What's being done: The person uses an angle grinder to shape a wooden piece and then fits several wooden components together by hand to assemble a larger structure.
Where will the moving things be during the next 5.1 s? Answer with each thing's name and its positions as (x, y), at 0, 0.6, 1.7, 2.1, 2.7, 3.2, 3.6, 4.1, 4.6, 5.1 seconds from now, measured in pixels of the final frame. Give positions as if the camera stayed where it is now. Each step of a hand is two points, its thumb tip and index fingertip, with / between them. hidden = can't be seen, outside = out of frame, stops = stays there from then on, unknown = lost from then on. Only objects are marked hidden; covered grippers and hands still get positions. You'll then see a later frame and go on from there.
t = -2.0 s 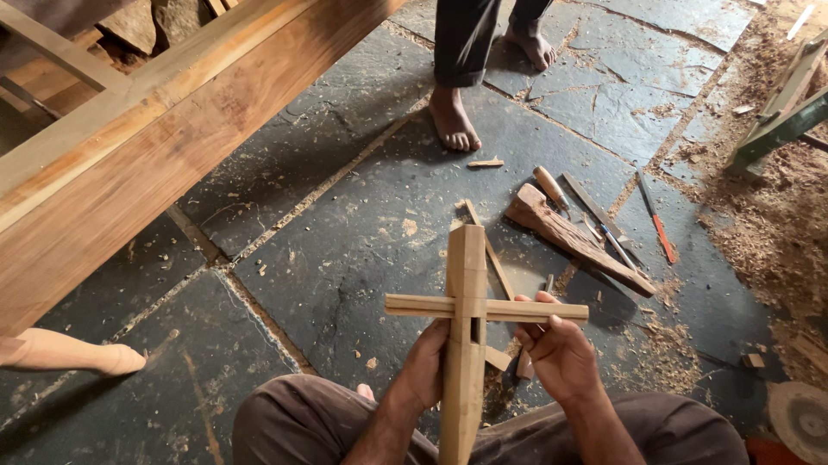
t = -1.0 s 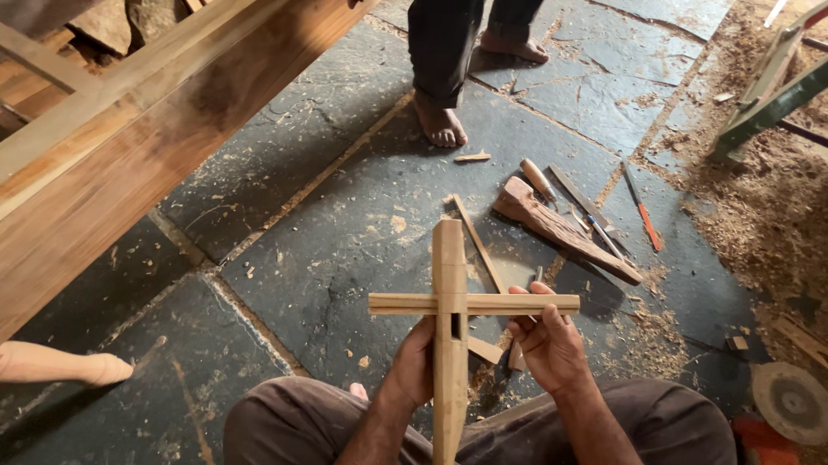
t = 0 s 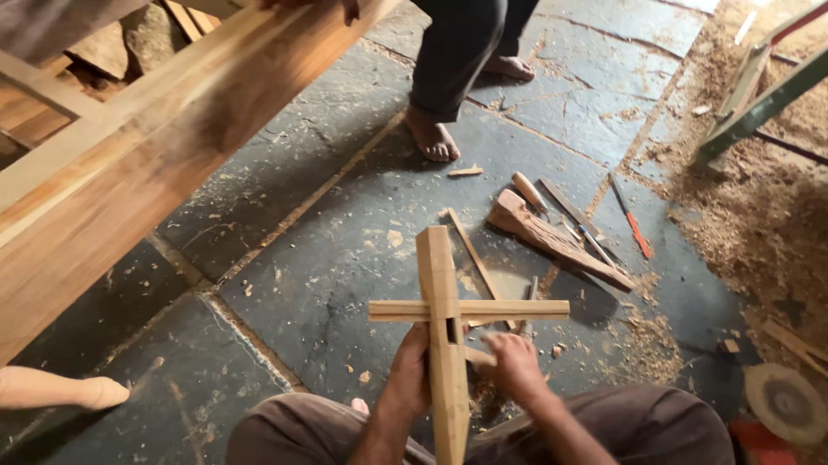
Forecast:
wooden marking gauge board with cross rods: (445, 338) (437, 325) (462, 344) (479, 337) (464, 358) (461, 363) (462, 360) (470, 362) (449, 376) (449, 378)
small flat wooden wedge: (480, 358) (525, 345) (494, 336) (508, 322) (489, 335) (487, 341) (482, 340) (492, 342) (467, 353) (466, 354)
left hand: (422, 317)/(453, 323) (405, 313)/(436, 305) (443, 336)/(448, 297) (459, 337)/(448, 293) (408, 309)/(456, 301) (401, 315)/(449, 302) (403, 315)/(449, 304) (420, 311)/(444, 313) (397, 300)/(418, 305) (396, 300)/(414, 314)
right hand: (478, 362)/(480, 334) (544, 360)/(553, 336) (505, 341)/(523, 292) (502, 342)/(533, 300) (482, 351)/(508, 310) (470, 360)/(506, 311) (471, 357)/(500, 309) (482, 358)/(502, 313) (460, 372)/(484, 317) (458, 371)/(486, 316)

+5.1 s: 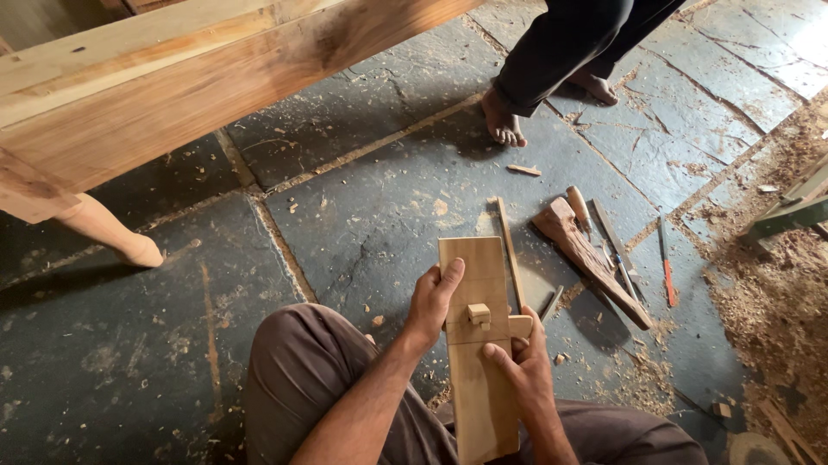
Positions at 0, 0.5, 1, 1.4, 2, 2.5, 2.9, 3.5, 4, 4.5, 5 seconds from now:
wooden marking gauge board with cross rods: (479, 349) (479, 348) (478, 348) (478, 349) (489, 343) (535, 337) (539, 331) (470, 298) (470, 299) (473, 303) (475, 306)
small flat wooden wedge: (519, 327) (518, 325) (517, 327) (516, 327) (532, 330) (574, 330) (583, 333) (480, 274) (488, 281) (493, 288) (497, 292)
wide chisel with wooden handle: (549, 307) (549, 307) (549, 307) (549, 307) (549, 307) (546, 318) (545, 326) (543, 338) (570, 347) stops
left hand: (458, 262)/(464, 282) (457, 262)/(465, 280) (456, 263)/(463, 284) (456, 264)/(465, 280) (462, 267)/(475, 260) (514, 319)/(519, 292) (525, 326)/(509, 280) (450, 270)/(468, 270) (454, 265)/(464, 256) (456, 272)/(471, 262) (461, 276)/(473, 267)
right hand: (489, 345)/(525, 308) (488, 345)/(524, 308) (486, 347)/(522, 311) (488, 346)/(518, 311) (502, 344)/(526, 313) (556, 341)/(562, 313) (557, 341)/(576, 316) (529, 339)/(550, 338) (556, 365)/(573, 347) (543, 365)/(564, 341) (539, 366)/(553, 341)

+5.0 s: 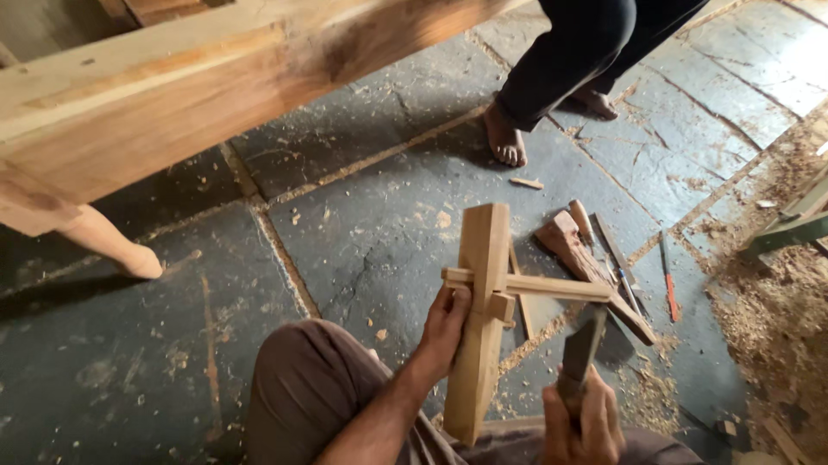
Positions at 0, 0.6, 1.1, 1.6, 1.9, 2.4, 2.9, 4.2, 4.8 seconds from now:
wooden marking gauge board with cross rods: (477, 320) (478, 323) (484, 314) (485, 313) (483, 313) (483, 312) (485, 313) (505, 320) (480, 315)
small flat wooden wedge: (499, 306) (506, 309) (524, 295) (524, 298) (522, 297) (521, 296) (523, 298) (548, 306) (476, 312)
wide chisel with wooden handle: (578, 366) (597, 363) hidden hidden hidden hidden hidden hidden hidden
left hand: (464, 291)/(475, 282) (467, 294)/(474, 283) (457, 290)/(458, 269) (459, 294)/(453, 269) (456, 294)/(451, 270) (453, 294)/(450, 270) (453, 294)/(451, 271) (470, 291)/(475, 281) (446, 287)/(464, 286)
right hand: (543, 381)/(556, 356) (563, 372)/(562, 372) (511, 355)/(490, 354) (514, 359)/(490, 347) (514, 356)/(490, 343) (512, 357)/(490, 341) (497, 364)/(483, 345) (516, 376)/(512, 347) (474, 387)/(499, 335)

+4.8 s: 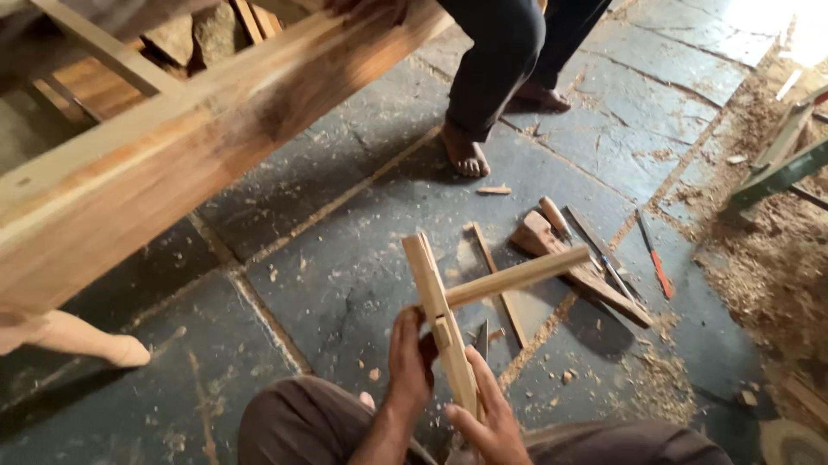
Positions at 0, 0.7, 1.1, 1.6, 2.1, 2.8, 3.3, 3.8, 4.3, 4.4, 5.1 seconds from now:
wooden marking gauge board with cross rods: (446, 336) (485, 342) (499, 345) (477, 340) (474, 344) (487, 345) (495, 346) (474, 346) (478, 343) (478, 342) (470, 343)
small flat wooden wedge: (442, 333) (512, 316) (530, 314) (496, 318) (477, 325) (507, 308) (519, 306) (490, 315) (487, 316) (483, 317) (467, 330)
left hand: (407, 316)/(428, 309) (413, 312)/(433, 297) (469, 338)/(447, 295) (448, 321)/(438, 298) (436, 322)/(433, 301) (406, 311)/(411, 305) (454, 327)/(442, 294) (440, 318)/(437, 302) (424, 309)/(436, 299) (430, 312)/(436, 300) (427, 317)/(428, 304)
right hand: (452, 411)/(472, 351) (523, 391)/(473, 369) (545, 389)/(481, 361) (519, 394)/(478, 375) (489, 398)/(481, 349) (521, 377)/(484, 360) (544, 368)/(491, 348) (514, 390)/(470, 378) (502, 393)/(479, 366) (499, 394)/(479, 362) (479, 400)/(488, 348)

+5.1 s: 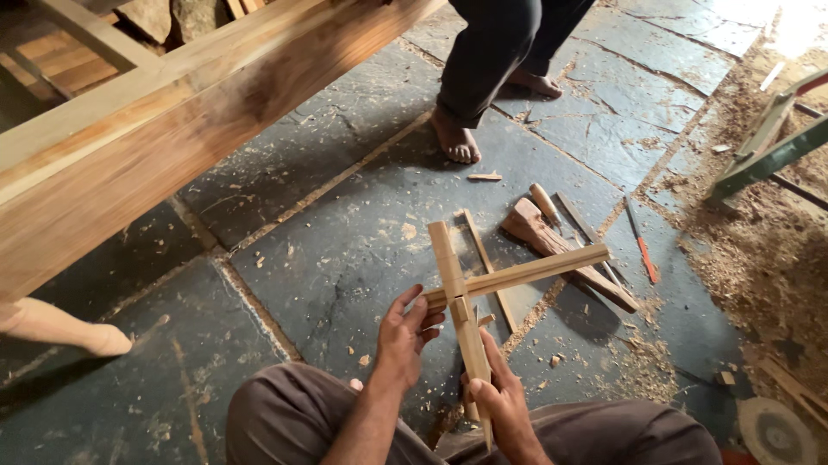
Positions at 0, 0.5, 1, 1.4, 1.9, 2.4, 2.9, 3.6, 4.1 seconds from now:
wooden marking gauge board with cross rods: (464, 325) (493, 329) (503, 327) (489, 327) (478, 331) (473, 329) (454, 327) (455, 323) (452, 310)
small flat wooden wedge: (462, 313) (519, 288) (529, 292) (521, 292) (508, 299) (496, 305) (464, 335) (483, 302) (486, 283)
wide chisel with wooden handle: (472, 382) (472, 382) (472, 382) (472, 382) (472, 382) hidden hidden hidden (528, 337)
left hand: (421, 300)/(421, 288) (418, 296)/(419, 289) (456, 311)/(458, 296) (445, 306)/(452, 298) (440, 302)/(448, 303) (436, 309)/(471, 330) (427, 317)/(468, 321) (437, 310)/(453, 293) (447, 306)/(434, 281)
right hand: (476, 382)/(482, 331) (538, 357)/(474, 346) (550, 355)/(483, 336) (536, 359)/(473, 340) (525, 372)/(467, 342) (515, 387)/(464, 355) (485, 407)/(471, 344) (463, 381)/(466, 373) (520, 350)/(519, 341)

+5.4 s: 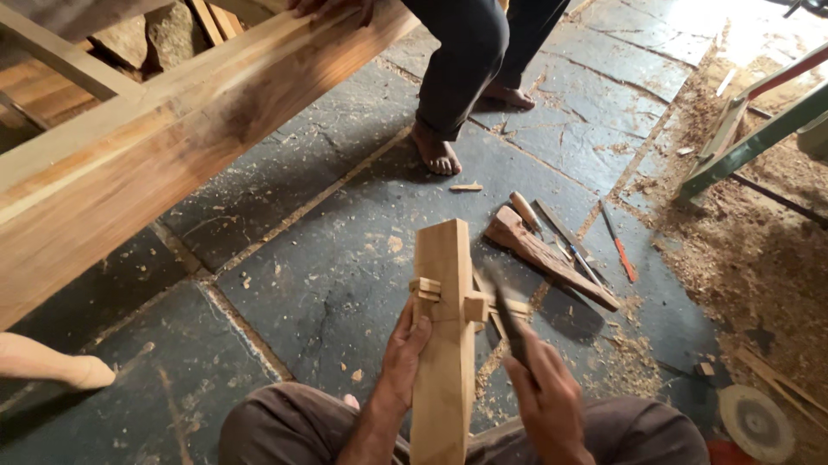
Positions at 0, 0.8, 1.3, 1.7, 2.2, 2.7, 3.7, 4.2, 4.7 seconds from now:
wooden marking gauge board with cross rods: (444, 338) (446, 344) (444, 345) (442, 328) (466, 331) (473, 332) (449, 328) (451, 324) (444, 326)
small flat wooden wedge: (476, 307) (484, 319) (480, 315) (476, 299) (503, 309) (512, 313) (474, 323) (475, 320) (481, 304)
wide chisel with wooden handle: (514, 336) (548, 351) (538, 344) (482, 343) hidden hidden hidden hidden hidden
left hand: (425, 317)/(428, 289) (434, 327)/(434, 300) (430, 322)/(419, 293) (431, 318)/(407, 288) (448, 328)/(432, 296) (428, 318)/(438, 300) (423, 324)/(414, 300) (431, 324)/(411, 295) (444, 332)/(437, 311)
right hand: (512, 362)/(528, 330) (522, 363)/(535, 337) (520, 356)/(522, 344) (485, 370)/(469, 374) (486, 404)/(454, 384) (484, 416)/(453, 375) (478, 419)/(466, 369) (483, 415)/(467, 364) (488, 370)/(468, 373)

